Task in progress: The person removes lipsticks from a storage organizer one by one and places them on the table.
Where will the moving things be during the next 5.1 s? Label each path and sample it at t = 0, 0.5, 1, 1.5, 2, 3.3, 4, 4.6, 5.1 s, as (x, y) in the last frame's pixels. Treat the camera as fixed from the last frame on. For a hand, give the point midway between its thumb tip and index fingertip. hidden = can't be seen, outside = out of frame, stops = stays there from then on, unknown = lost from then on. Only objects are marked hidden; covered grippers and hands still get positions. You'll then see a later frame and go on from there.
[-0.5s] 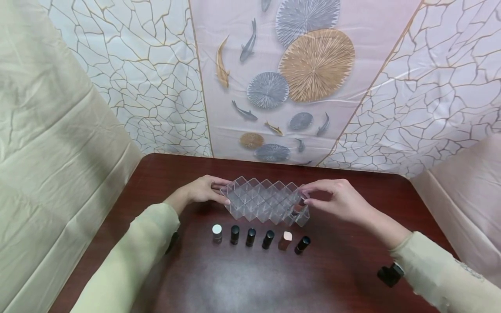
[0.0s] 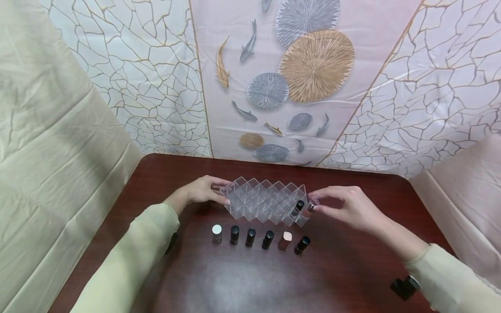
brown lipstick with silver top: (310, 209) (316, 220) (318, 232) (317, 245) stops
right hand: (317, 202) (325, 212) (326, 226) (325, 237) (325, 241) (323, 226) (317, 206) (311, 200) (306, 201)

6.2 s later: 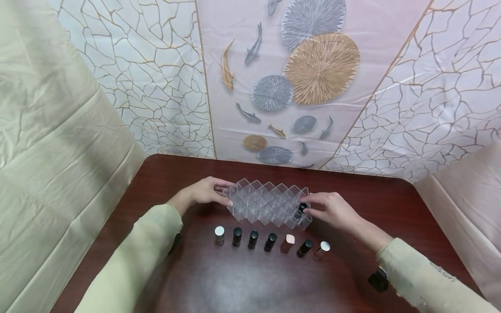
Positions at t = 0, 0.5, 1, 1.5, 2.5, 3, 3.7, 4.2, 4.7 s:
black lipstick with metal band: (301, 210) (301, 210) (304, 209) (308, 204) (323, 207) (329, 211) (337, 221) (340, 234) (341, 245)
right hand: (307, 205) (308, 204) (312, 200) (317, 196) (331, 199) (338, 204) (346, 213) (350, 228) (351, 240)

